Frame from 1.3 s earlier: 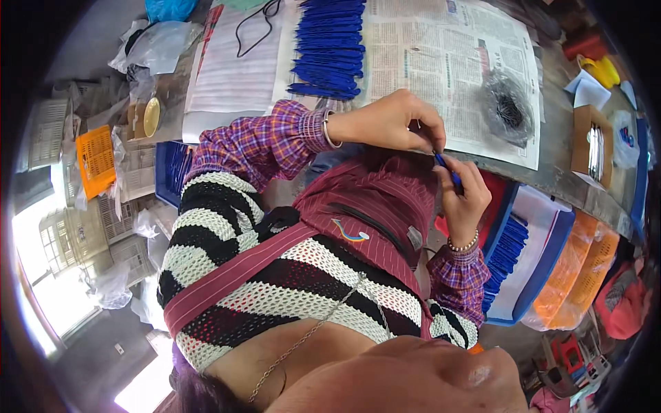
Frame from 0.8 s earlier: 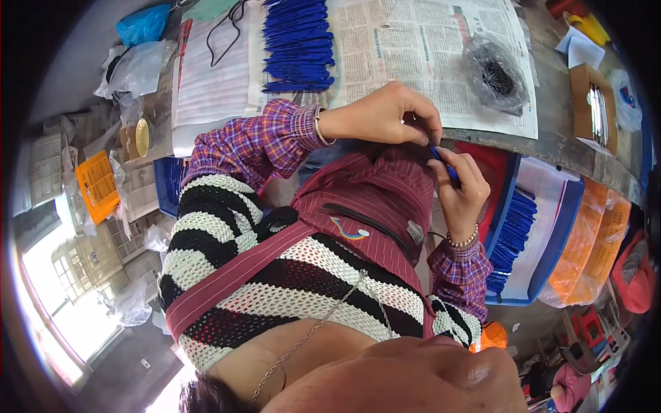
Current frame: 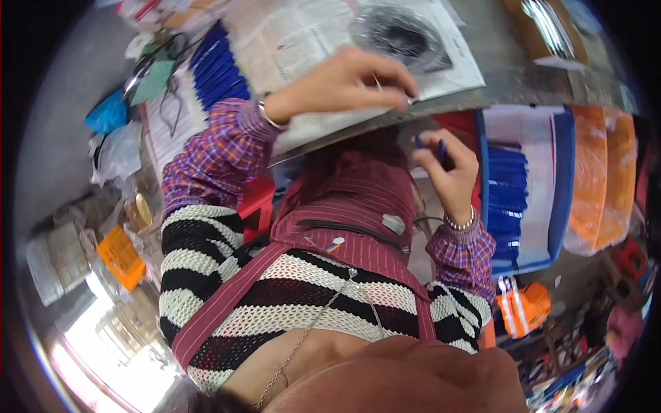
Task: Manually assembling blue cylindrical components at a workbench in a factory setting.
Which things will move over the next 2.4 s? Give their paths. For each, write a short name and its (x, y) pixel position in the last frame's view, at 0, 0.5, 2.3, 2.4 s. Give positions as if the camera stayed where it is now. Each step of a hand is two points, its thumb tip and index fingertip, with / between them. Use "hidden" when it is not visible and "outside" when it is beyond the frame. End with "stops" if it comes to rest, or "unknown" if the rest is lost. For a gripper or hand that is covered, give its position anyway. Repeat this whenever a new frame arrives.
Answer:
blue pen barrels: (438, 151) (513, 146) hidden hidden
left hand: (396, 104)/(412, 95) (391, 40)/(398, 33) (384, 128)/(396, 128) (383, 130)/(395, 128)
right hand: (416, 151)/(421, 142) (502, 141)/(506, 136) (413, 155)/(416, 144) (413, 155)/(416, 145)

